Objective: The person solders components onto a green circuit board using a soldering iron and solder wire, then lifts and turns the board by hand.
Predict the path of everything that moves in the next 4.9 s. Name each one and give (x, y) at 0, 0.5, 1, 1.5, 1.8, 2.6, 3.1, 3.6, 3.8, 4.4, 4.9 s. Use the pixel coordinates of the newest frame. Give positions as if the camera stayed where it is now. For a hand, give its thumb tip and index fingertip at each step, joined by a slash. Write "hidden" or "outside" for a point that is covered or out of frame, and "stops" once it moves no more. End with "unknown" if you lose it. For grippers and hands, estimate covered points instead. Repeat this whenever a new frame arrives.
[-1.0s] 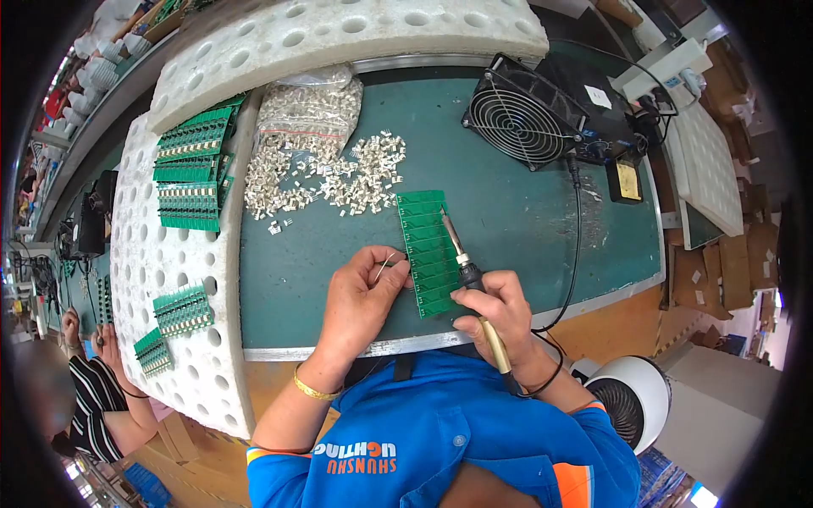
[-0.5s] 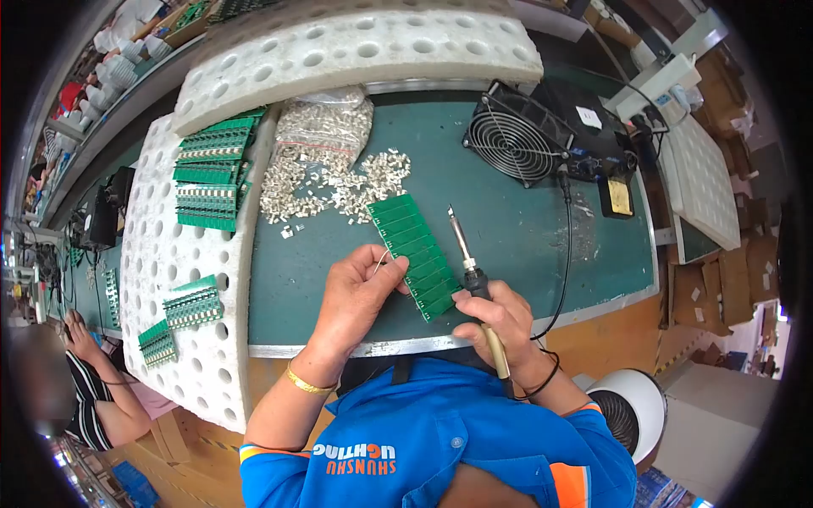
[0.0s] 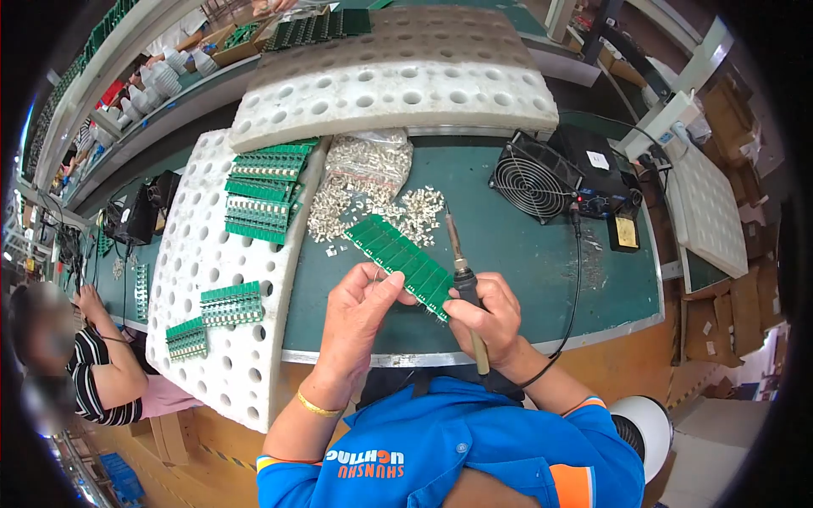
green circuit board panel: (403, 264) (396, 257) (384, 253) (384, 247) (388, 243) (399, 238) stops
soldering iron: (466, 287) (475, 259) (470, 249) (469, 241) (471, 240) (474, 241) (477, 250) (478, 257) (477, 259) (478, 263) (472, 258)
left hand: (399, 272)/(398, 281) (376, 274)/(376, 276) (337, 268)/(323, 252) (338, 255)/(318, 234) (342, 250)/(322, 233) (342, 245)/(324, 222) (340, 236)/(334, 215) (346, 236)/(338, 214) (346, 237)/(337, 214) (344, 237)/(336, 212) (341, 230)/(336, 211)
right hand: (449, 307)/(448, 303) (456, 282)/(459, 274) (452, 272)/(455, 264) (450, 270)/(453, 257) (454, 265)/(456, 251) (455, 266)/(458, 251) (460, 278)/(456, 262) (458, 280)/(451, 278) (457, 281)/(453, 280) (453, 289)/(448, 280) (451, 286)/(448, 275)

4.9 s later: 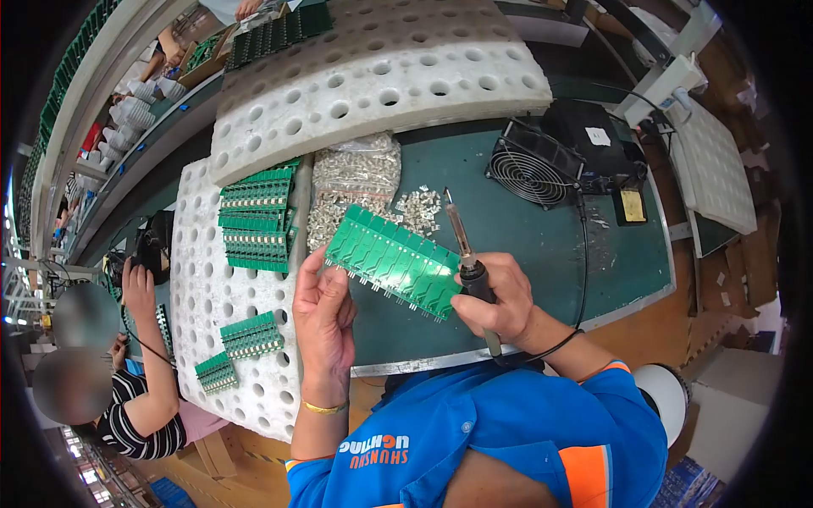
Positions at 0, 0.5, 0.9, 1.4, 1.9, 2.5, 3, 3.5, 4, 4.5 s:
green circuit board panel: (395, 260) (392, 261) (393, 258) (391, 262) (390, 262) (418, 293) (424, 308) (424, 312) stops
soldering iron: (474, 276) (470, 278) (477, 280) (475, 285) (470, 288) (477, 309) (486, 304) (490, 300) (490, 294) (490, 278)
left hand: (339, 267)/(331, 243) (339, 264)/(327, 239) (344, 268)/(328, 239) (344, 272)/(329, 242) (345, 270)/(329, 240) (380, 281)/(382, 258) (388, 285)/(393, 259) (393, 286)/(398, 262) stops
right hand: (457, 302)/(450, 301) (453, 303)/(446, 302) (458, 303)/(449, 308) (458, 308)/(447, 309) (454, 307)/(446, 314) (477, 336)/(471, 307) (483, 319)/(471, 302) (484, 310)/(473, 292) (487, 307)/(474, 292) (495, 289)/(477, 277)

